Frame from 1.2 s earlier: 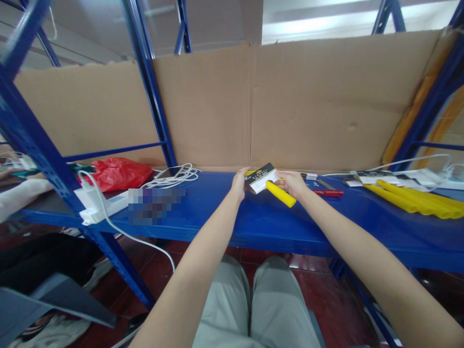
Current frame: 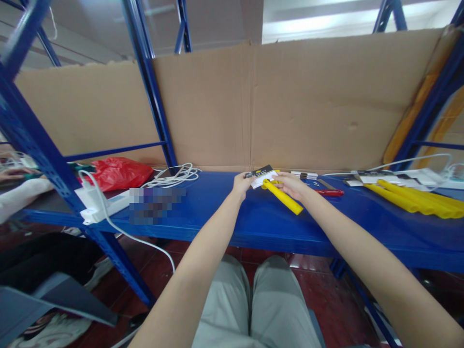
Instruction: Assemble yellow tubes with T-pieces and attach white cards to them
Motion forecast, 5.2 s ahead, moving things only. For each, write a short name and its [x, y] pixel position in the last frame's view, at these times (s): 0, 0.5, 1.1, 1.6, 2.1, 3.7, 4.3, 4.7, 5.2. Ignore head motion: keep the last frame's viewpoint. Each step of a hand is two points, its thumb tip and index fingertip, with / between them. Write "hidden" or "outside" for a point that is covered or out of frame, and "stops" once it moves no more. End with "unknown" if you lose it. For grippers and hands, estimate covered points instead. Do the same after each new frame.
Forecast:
black and white card: [263, 176] [258, 179] [258, 180] [255, 181] [256, 181] [366, 141] [365, 174] [356, 171] [354, 172]
yellow T-shaped scraper handle: [281, 195] [279, 195] [281, 197] [279, 198] [279, 200] [380, 164] [374, 193] [369, 187] [369, 188]
left hand: [257, 177]/[255, 174] [250, 180]/[251, 174] [253, 180]/[253, 174] [250, 180]/[251, 173] [248, 179]/[250, 173] [253, 168]/[247, 168] [256, 172]/[249, 170] stops
right hand: [270, 177]/[269, 175] [263, 187]/[266, 178] [262, 192]/[267, 182] [264, 192]/[259, 181] [262, 193]/[254, 188] [361, 158]/[357, 154] [364, 187]/[359, 182] [356, 184]/[354, 181] [353, 182]/[352, 179]

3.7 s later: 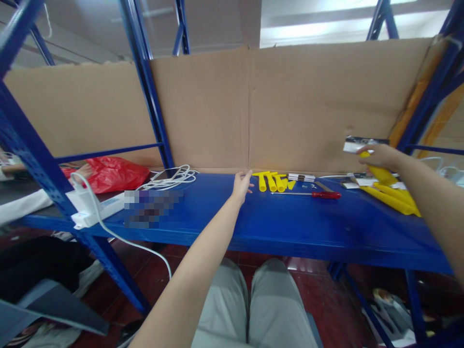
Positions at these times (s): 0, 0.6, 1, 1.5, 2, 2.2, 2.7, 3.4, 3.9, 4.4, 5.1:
black and white card: [362, 145] [361, 177] [352, 174] stops
yellow T-shaped scraper handle: [376, 167] [371, 195] [365, 190] [366, 190] [367, 192] stops
yellow T-shaped scraper handle: [261, 181] [261, 181] [261, 181] [261, 181] [261, 181] [265, 179] [259, 181] [255, 183] [255, 183] [253, 184] [251, 187]
left hand: [251, 170]/[246, 170] [255, 175]/[247, 172] [256, 175]/[249, 173] [255, 178]/[250, 175] [263, 190]/[262, 182] [269, 195]/[267, 185] [257, 189]/[255, 186] [251, 189]/[243, 184] [248, 189]/[248, 185] [243, 188]/[240, 182] [236, 187]/[231, 181]
right hand: [358, 161]/[354, 158] [361, 189]/[356, 184] [353, 186]/[351, 184] [350, 184]/[349, 182] [345, 179]/[343, 176] [342, 178]/[340, 178] [334, 179]/[332, 182] [327, 189]/[328, 192] [325, 190]/[332, 192] [327, 189]/[331, 191] [335, 184]/[335, 186]

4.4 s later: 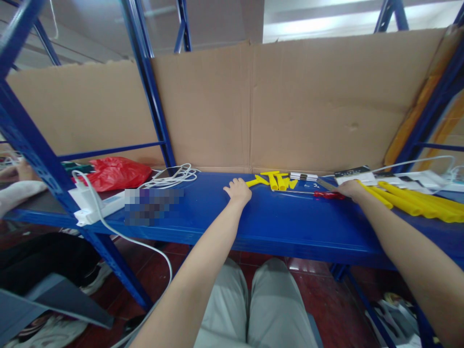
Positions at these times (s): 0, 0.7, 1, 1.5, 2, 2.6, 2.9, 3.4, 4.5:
yellow T-shaped scraper handle: [252, 183] [249, 186] [249, 186] [244, 189] [243, 192] [242, 191] [243, 189] [244, 187] [243, 192]
flat metal blade: [328, 185] [330, 180] [331, 180] [332, 173] [280, 167] [265, 180] [267, 178] [269, 175] [268, 182]
left hand: [243, 187]/[241, 181] [236, 185]/[232, 180] [238, 188]/[233, 180] [250, 189]/[256, 182] [251, 192]/[259, 186] [251, 190]/[261, 181] [252, 187]/[262, 180] [254, 186]/[266, 179] [261, 189]/[269, 182]
right hand: [330, 188]/[335, 190] [338, 183]/[339, 186] [342, 182]/[338, 185] [342, 176]/[338, 177] [288, 168]/[285, 170] [270, 189]/[270, 190] [272, 190]/[272, 191] [270, 188]/[272, 189] [262, 188]/[274, 194]

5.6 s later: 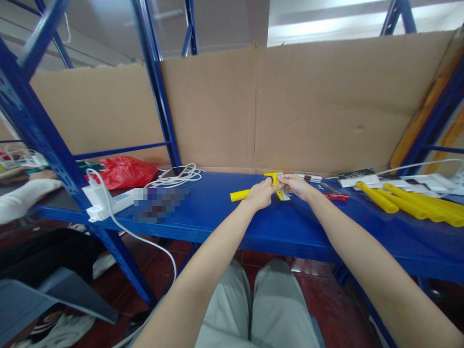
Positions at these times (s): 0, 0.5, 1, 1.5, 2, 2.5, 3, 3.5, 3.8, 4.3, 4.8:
flat metal blade: [283, 189] [282, 183] [279, 179] [270, 176] [269, 176] [274, 178] [276, 184] [280, 185] stops
left hand: [269, 191]/[284, 184] [269, 188]/[282, 184] [267, 185]/[278, 180] [263, 183]/[270, 177] [262, 182]/[269, 177] [264, 184]/[271, 177] [266, 188]/[273, 183] [271, 190]/[278, 184] stops
right hand: [273, 177]/[276, 182] [272, 173]/[276, 177] [272, 172]/[275, 178] [271, 181]/[271, 183] [270, 184]/[271, 185] [272, 181]/[273, 184] [274, 182]/[272, 185] [276, 182]/[277, 183] [278, 180]/[278, 185] [303, 185]/[301, 185] [292, 188]/[296, 191]

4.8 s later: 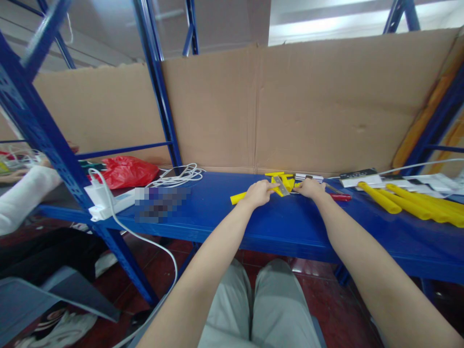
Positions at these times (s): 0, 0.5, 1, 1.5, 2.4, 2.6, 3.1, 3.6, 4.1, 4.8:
small yellow clamp plate: [297, 185] [297, 186] [299, 184] [303, 168] [283, 175] [282, 179] [280, 184] [279, 185] [279, 184] [280, 190]
right hand: [293, 188]/[298, 191] [301, 190]/[300, 190] [303, 189]/[303, 184] [304, 165]/[303, 168] [283, 177]/[285, 175] [280, 178]/[285, 179] [279, 181]/[282, 184] [277, 183]/[282, 185] [279, 177]/[285, 179] [288, 184]/[288, 184]

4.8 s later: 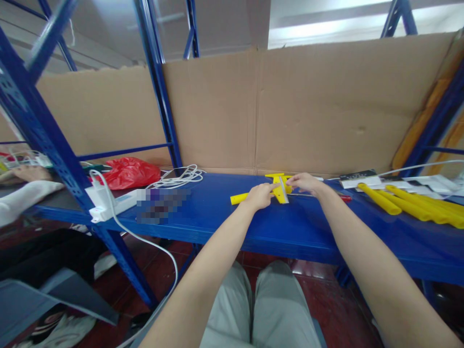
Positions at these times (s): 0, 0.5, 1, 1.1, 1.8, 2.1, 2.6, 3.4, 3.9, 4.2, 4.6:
right hand: [288, 186]/[288, 186] [322, 191]/[315, 189] unknown

